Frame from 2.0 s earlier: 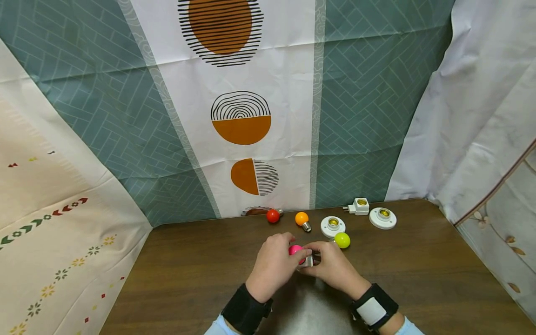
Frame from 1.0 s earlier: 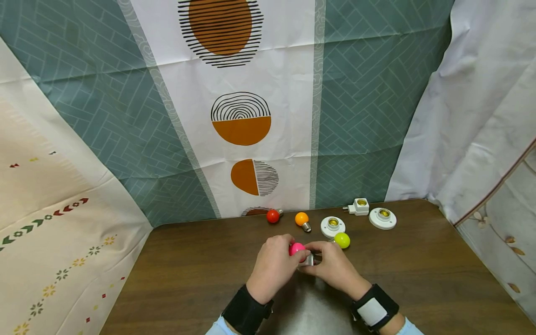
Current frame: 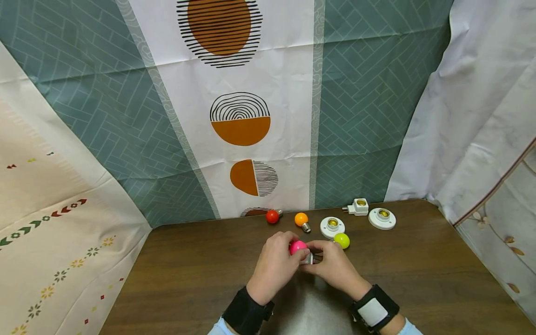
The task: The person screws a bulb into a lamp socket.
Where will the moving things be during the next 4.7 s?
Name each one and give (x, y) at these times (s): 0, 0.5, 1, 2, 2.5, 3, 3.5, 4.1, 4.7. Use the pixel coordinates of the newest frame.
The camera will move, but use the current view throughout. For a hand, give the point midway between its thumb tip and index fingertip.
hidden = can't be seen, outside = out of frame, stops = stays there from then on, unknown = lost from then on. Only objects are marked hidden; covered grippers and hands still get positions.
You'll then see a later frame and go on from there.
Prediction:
pink light bulb: (298, 248) (299, 247) (301, 249) (302, 248) (301, 244) (303, 247) (302, 245) (304, 249) (305, 239)

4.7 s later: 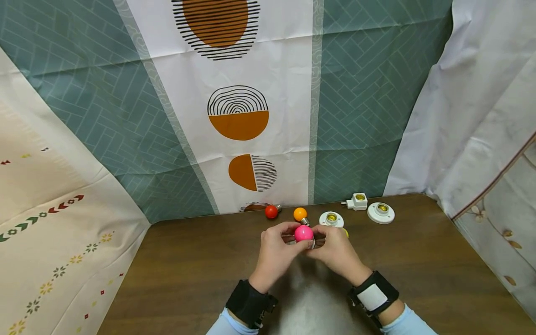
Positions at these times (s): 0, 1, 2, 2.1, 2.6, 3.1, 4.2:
pink light bulb: (304, 234) (306, 238) (302, 243) (302, 243) (264, 219) (214, 207) (197, 225)
white plug-in lamp socket: (309, 245) (305, 248) (301, 255) (301, 255) (268, 229) (222, 214) (202, 235)
left hand: (305, 234) (296, 237) (303, 256) (302, 255) (267, 231) (221, 218) (198, 238)

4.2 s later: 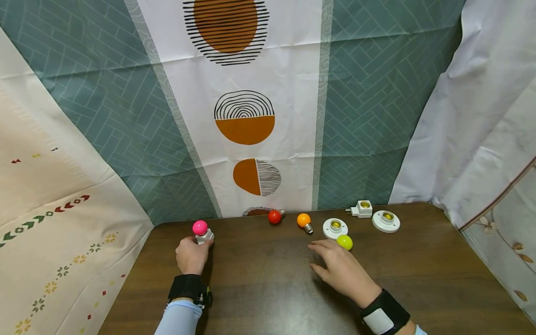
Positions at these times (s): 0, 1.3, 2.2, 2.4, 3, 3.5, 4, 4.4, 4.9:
round white lamp socket: (386, 221) (386, 221) (386, 221) (386, 221) (386, 221) (380, 218) (381, 220) (380, 217) (350, 221)
left hand: (201, 241) (215, 218) (272, 242) (276, 244) (281, 249) (281, 252) (281, 254) (284, 254) (281, 244)
right hand: (307, 258) (312, 246) (344, 220) (364, 212) (382, 218) (381, 219) (381, 222) (380, 217) (348, 222)

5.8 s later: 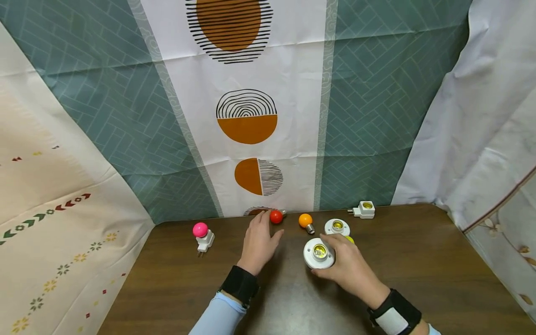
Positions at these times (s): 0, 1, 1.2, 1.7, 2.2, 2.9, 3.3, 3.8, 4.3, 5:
round white lamp socket: (319, 253) (318, 257) (318, 258) (317, 259) (314, 253) (310, 248) (308, 248) (309, 252) (306, 257) (308, 258)
red light bulb: (277, 216) (281, 219) (280, 223) (277, 227) (275, 227) (281, 227) (287, 230) (298, 241) stops
left hand: (274, 222) (281, 220) (279, 225) (278, 227) (277, 225) (281, 227) (288, 232) (300, 242) stops
right hand: (314, 254) (311, 260) (310, 261) (310, 260) (309, 252) (305, 248) (304, 248) (302, 251) (297, 255) (297, 255)

